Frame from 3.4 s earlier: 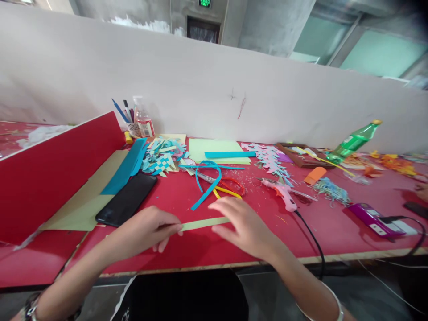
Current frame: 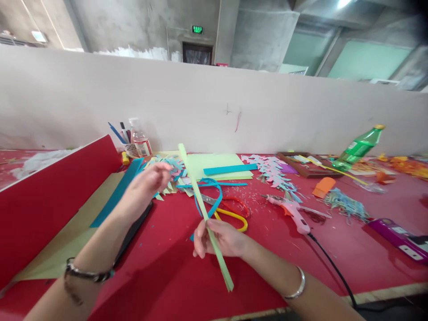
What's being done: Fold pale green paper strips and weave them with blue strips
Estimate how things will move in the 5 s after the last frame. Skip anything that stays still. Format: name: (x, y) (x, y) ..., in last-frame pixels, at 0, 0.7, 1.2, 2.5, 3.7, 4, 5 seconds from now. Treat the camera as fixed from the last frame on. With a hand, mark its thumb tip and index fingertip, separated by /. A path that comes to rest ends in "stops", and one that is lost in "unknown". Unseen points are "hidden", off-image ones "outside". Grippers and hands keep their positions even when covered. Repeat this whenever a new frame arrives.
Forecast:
pale green paper strip: (205, 217) (203, 254) (209, 270) (194, 281) (198, 281) (202, 281) (204, 277)
right hand: (205, 220)/(198, 238) (205, 209)/(208, 219) (206, 209)/(209, 217) (205, 221)/(213, 227) (202, 220)/(208, 231) (205, 215)/(208, 226) (204, 215)/(205, 226)

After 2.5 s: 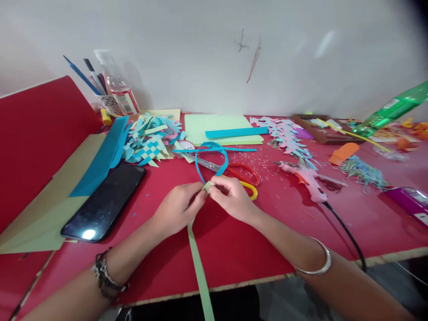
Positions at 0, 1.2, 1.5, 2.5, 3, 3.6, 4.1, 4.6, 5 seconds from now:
pale green paper strip: (197, 254) (203, 254) (206, 254) (208, 250) (204, 244) (195, 240) (197, 235) (199, 230) (193, 231)
left hand: (205, 192)/(201, 204) (202, 182)/(197, 201) (203, 180)/(204, 200) (202, 181)/(203, 202) (207, 185)/(215, 202) (208, 185)/(218, 206) (208, 186)/(218, 204) (206, 182)/(207, 204) (205, 182)/(207, 206)
right hand: (209, 189)/(219, 197) (205, 189)/(212, 200) (208, 183)/(212, 195) (207, 183)/(208, 195) (206, 186)/(208, 196) (206, 186)/(211, 199) (207, 182)/(211, 198) (209, 181)/(215, 195) (204, 187)/(209, 201)

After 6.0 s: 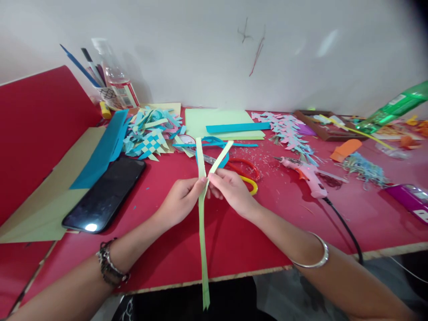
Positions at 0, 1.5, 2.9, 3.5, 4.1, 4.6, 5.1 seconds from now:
pale green paper strip: (201, 212) (200, 207) (201, 198) (201, 191) (199, 182) (197, 173) (197, 166)
left hand: (208, 180)/(208, 200) (208, 178)/(217, 193) (206, 178)/(210, 200) (205, 177)/(212, 197) (203, 176)/(205, 195) (201, 175)/(204, 197) (202, 176)/(207, 199)

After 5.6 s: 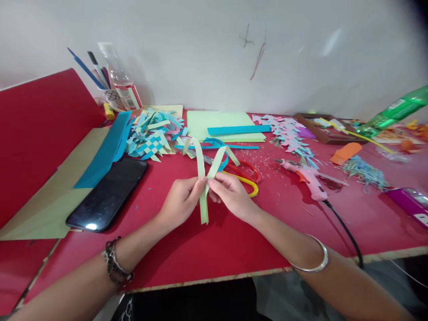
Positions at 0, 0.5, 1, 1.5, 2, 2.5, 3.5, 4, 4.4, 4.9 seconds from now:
pale green paper strip: (201, 163) (205, 159) (204, 156) (205, 153) (204, 151) (204, 151) (195, 138) (227, 165) (211, 168) (208, 175)
left hand: (206, 179)/(211, 200) (208, 180)/(212, 200) (208, 180)/(208, 199) (205, 178)/(209, 197) (206, 180)/(207, 201) (208, 180)/(210, 198) (197, 172)/(197, 186) (210, 200)/(207, 205) (198, 181)/(199, 197) (198, 187)/(190, 200)
right hand: (207, 181)/(210, 191) (207, 179)/(211, 190) (210, 176)/(214, 189) (211, 177)/(215, 189) (208, 181)/(213, 193) (209, 178)/(212, 190) (217, 171)/(225, 185) (221, 150)/(212, 149) (239, 143)/(236, 146) (237, 173)/(225, 153)

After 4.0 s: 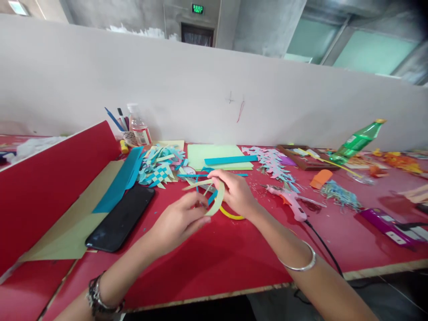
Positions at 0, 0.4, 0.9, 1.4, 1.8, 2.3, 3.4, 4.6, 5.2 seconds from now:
pale green paper strip: (219, 192) (208, 194) (206, 199) (207, 199) (210, 209) (213, 218) (207, 209) (207, 205) (211, 206)
left hand: (207, 218)/(205, 224) (198, 204)/(199, 217) (198, 209)/(192, 220) (207, 219)/(208, 207) (200, 215)/(202, 215) (211, 214)/(213, 222) (207, 212)/(202, 215) (201, 204)/(200, 207) (208, 211)/(207, 208)
right hand: (214, 180)/(208, 180) (226, 176)/(224, 178) (227, 197)/(218, 182) (211, 202)/(214, 211) (216, 198)/(219, 207) (215, 196)/(214, 202) (211, 202)/(219, 212) (210, 204)/(206, 205) (216, 195)/(213, 202)

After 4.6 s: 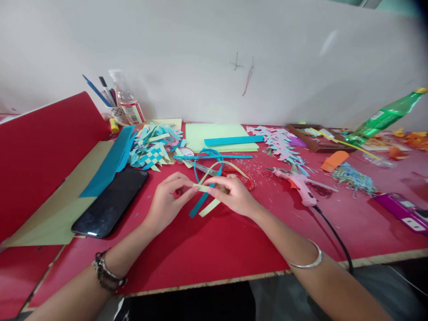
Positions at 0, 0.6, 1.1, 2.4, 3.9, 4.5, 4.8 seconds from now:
pale green paper strip: (205, 189) (209, 191) (201, 192) (205, 188) (201, 167) (197, 177) (198, 191)
left hand: (197, 188)/(197, 191) (205, 196)/(204, 192) (198, 190)/(199, 196) (198, 186)/(197, 195) (170, 168)/(169, 175) (169, 169)/(169, 151) (198, 195)/(200, 193)
right hand: (208, 188)/(204, 190) (214, 179)/(211, 187) (208, 189)/(208, 196) (207, 187)/(210, 193) (231, 162)/(228, 173) (221, 172)/(223, 185) (211, 181)/(212, 191)

